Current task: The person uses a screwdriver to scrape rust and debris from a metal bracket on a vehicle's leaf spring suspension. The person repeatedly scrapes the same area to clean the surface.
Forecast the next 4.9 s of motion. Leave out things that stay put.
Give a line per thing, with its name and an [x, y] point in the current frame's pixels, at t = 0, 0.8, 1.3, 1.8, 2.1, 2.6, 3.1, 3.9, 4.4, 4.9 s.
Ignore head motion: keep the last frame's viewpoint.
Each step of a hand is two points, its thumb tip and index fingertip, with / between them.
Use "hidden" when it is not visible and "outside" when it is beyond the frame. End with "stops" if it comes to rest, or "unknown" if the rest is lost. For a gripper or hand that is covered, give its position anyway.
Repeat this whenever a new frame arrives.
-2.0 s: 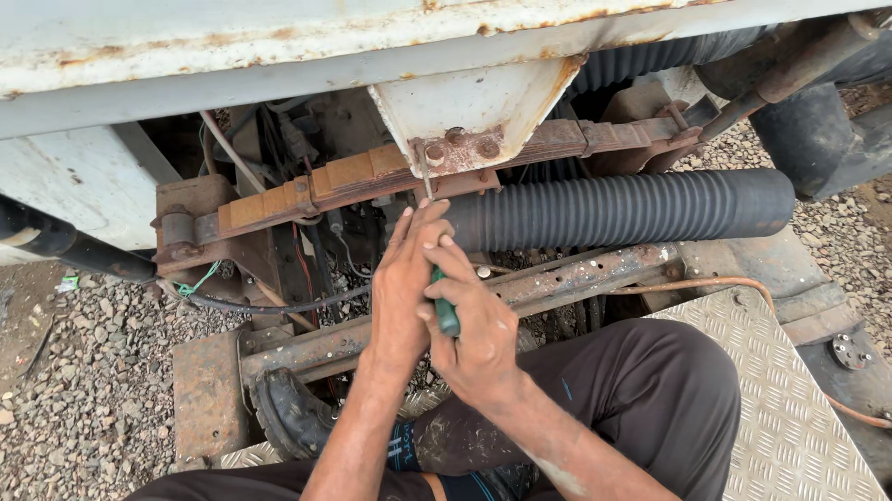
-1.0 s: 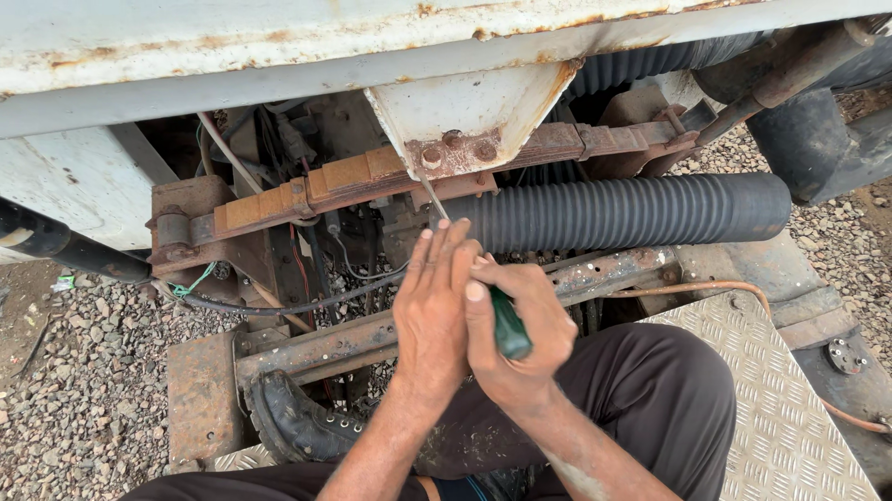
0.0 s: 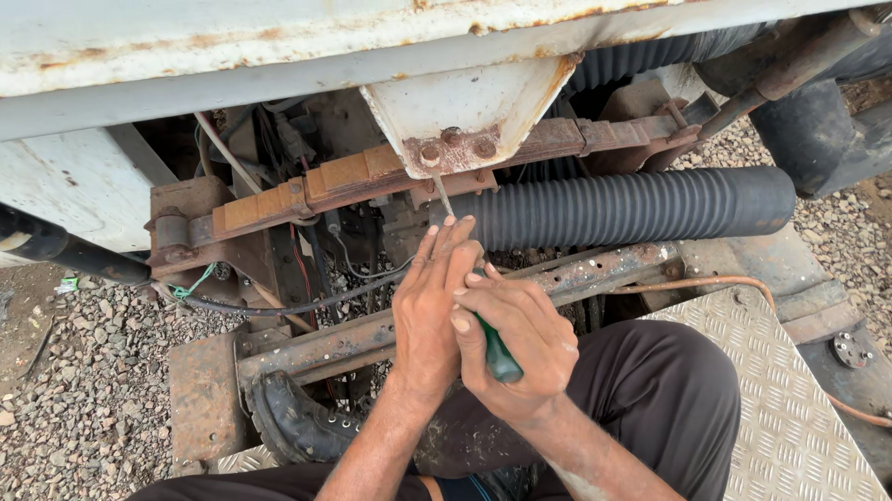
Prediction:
green-handled screwdriver: [477, 285] [501, 265] [501, 269] [501, 270] [505, 266] [492, 237] [497, 236] [495, 232] [498, 235] [488, 226]
left hand: [478, 274]/[472, 251] [482, 277]/[490, 220] [478, 278]/[485, 221] [481, 280]/[487, 217] [472, 282]/[477, 212] [464, 274]/[459, 209] [472, 271]/[462, 209] [472, 275]/[471, 215] [470, 278]/[473, 219] [461, 272]/[459, 213]
right hand: [458, 299]/[464, 291] [506, 264]/[506, 251] [500, 268]/[496, 254] [509, 270]/[498, 242] [497, 257]/[490, 238] [486, 226]/[475, 216] [487, 229]/[476, 217] [490, 232]/[486, 211] [491, 231]/[490, 207] [478, 224]/[482, 197]

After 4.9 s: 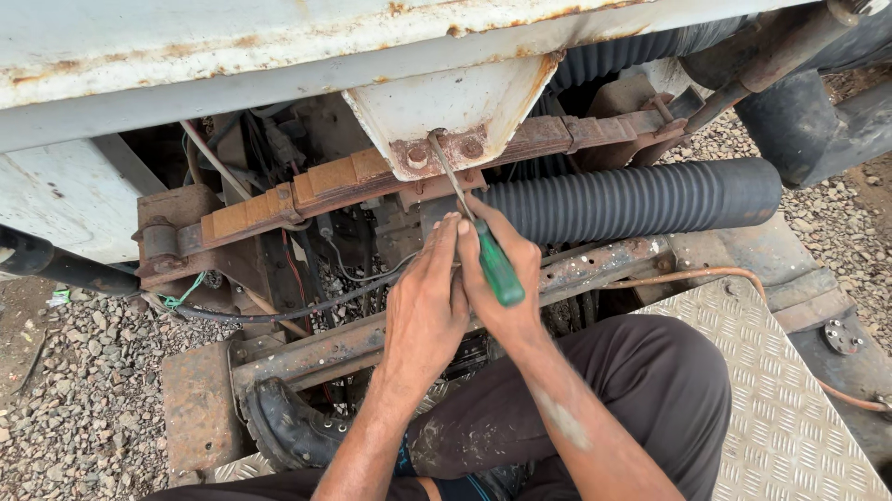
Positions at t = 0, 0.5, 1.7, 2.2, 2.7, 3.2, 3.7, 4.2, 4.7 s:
green-handled screwdriver: [477, 225] [487, 229] [506, 232] [495, 226] [521, 221] [514, 220] [525, 214] [479, 229] [472, 235]
left hand: [452, 271]/[447, 213] [461, 278]/[455, 218] [476, 275]/[461, 223] [473, 280]/[463, 221] [479, 275]/[462, 224] [475, 277]/[457, 222] [480, 277]/[460, 225] [458, 278]/[441, 215] [451, 276]/[438, 211]
right hand: [466, 224]/[470, 196] [479, 230]/[478, 206] [499, 223]/[492, 205] [487, 222]/[481, 202] [518, 212]/[504, 197] [507, 209]/[497, 196] [518, 209]/[523, 189] [466, 235]/[477, 198] [460, 245]/[461, 216]

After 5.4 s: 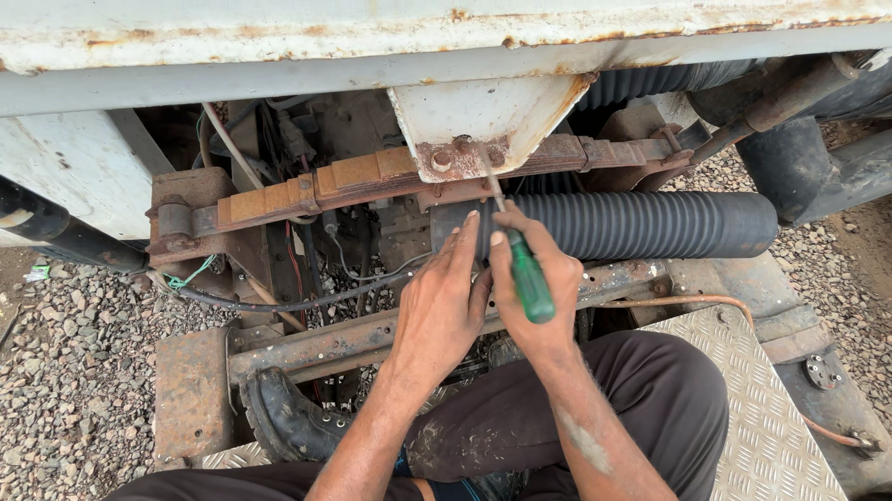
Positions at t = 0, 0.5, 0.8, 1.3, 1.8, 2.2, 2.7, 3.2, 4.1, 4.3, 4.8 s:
green-handled screwdriver: [511, 234] [517, 229] [528, 226] [541, 232] [530, 226] stops
left hand: [481, 279]/[465, 214] [486, 281]/[469, 216] [491, 276]/[469, 214] [495, 277]/[472, 217] [498, 281]/[477, 219] stops
right hand: [499, 232]/[502, 212] [504, 228]/[500, 215] [522, 226]/[513, 214] [546, 219]/[527, 211] [525, 222]/[513, 210] [527, 218]/[514, 207] [532, 217]/[519, 205] [528, 218]/[518, 206] [517, 228]/[526, 212] [515, 234]/[521, 211] [516, 243]/[512, 213]

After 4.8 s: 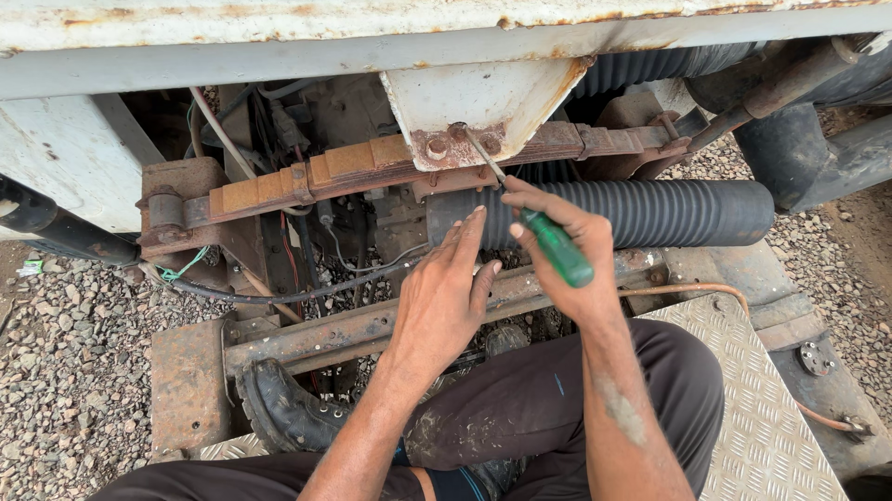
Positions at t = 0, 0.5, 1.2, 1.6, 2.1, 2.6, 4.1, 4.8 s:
green-handled screwdriver: [525, 210] [534, 205] [549, 199] [528, 219] [538, 219] [552, 214] [536, 212] [514, 215]
right hand: [511, 229]/[507, 198] [518, 219]/[515, 197] [536, 191]/[539, 187] [514, 217]/[519, 213] [527, 210]/[525, 212] [555, 206]/[553, 205] [534, 205]/[533, 206] [503, 221]/[505, 212]

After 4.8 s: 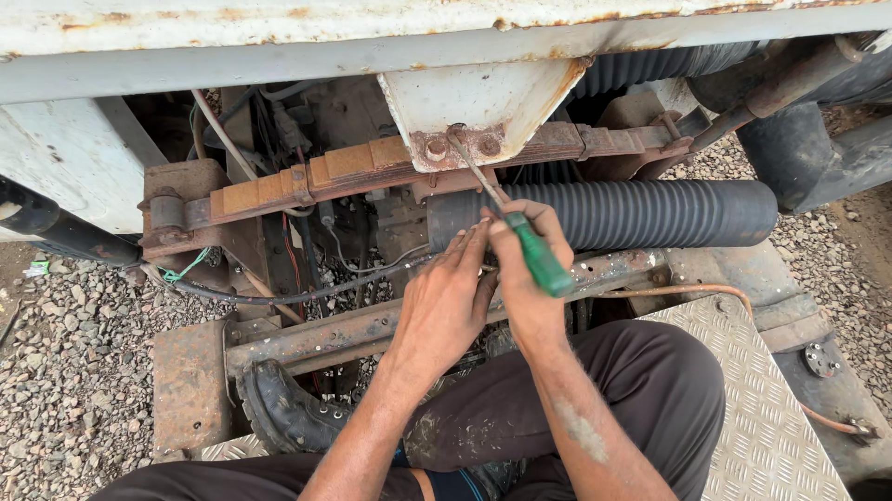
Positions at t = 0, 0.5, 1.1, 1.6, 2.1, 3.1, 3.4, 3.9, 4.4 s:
green-handled screwdriver: [510, 216] [512, 218] [522, 219] [555, 219] [558, 217] [536, 235] [505, 236] [463, 237] [464, 256]
left hand: [487, 277]/[477, 219] [486, 276]/[476, 219] [492, 277]/[478, 219] [495, 275]/[477, 216] [496, 273]/[477, 216] [486, 308]/[468, 263] [483, 302]/[463, 247] [436, 281]/[426, 215] [434, 279]/[419, 219]
right hand: [499, 222]/[501, 212] [514, 216]/[504, 205] [529, 215]/[514, 205] [562, 207]/[545, 196] [569, 205]/[549, 193] [559, 217]/[533, 227] [506, 221]/[493, 217] [457, 237]/[459, 217] [460, 253]/[460, 236]

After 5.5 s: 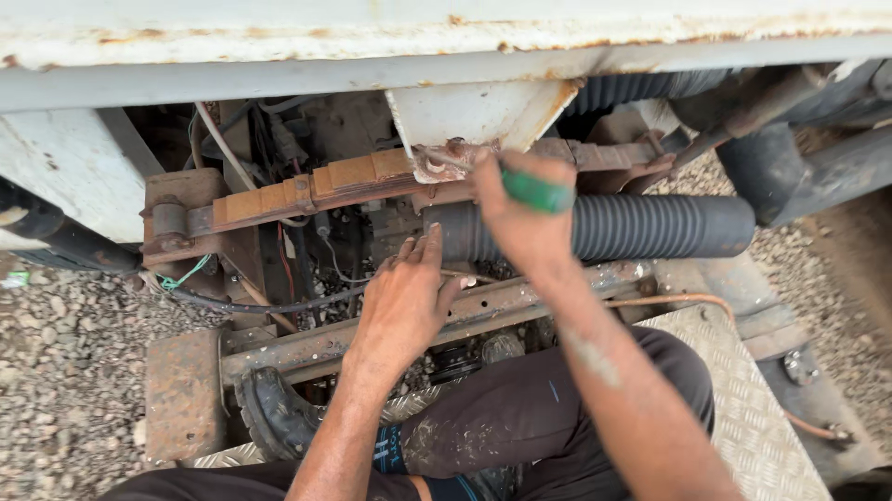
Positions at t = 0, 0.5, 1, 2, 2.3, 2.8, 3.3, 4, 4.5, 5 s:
green-handled screwdriver: [495, 175] [564, 132] [539, 159] [523, 168] [548, 163] [545, 161] [529, 159] [574, 160] [553, 161] [576, 158]
left hand: [455, 286]/[427, 229] [446, 275]/[411, 220] [462, 288]/[431, 236] [472, 303]/[443, 247] [471, 304]/[443, 247] [466, 306]/[444, 248] [469, 307]/[447, 250] stops
right hand: [481, 150]/[475, 175] [551, 113]/[538, 129] [533, 135]/[517, 147] [509, 153]/[506, 163] [536, 143]/[529, 152] [534, 140]/[527, 156] [524, 136]/[514, 150] [562, 130]/[562, 151] [544, 131]/[537, 148] [569, 129]/[562, 157]

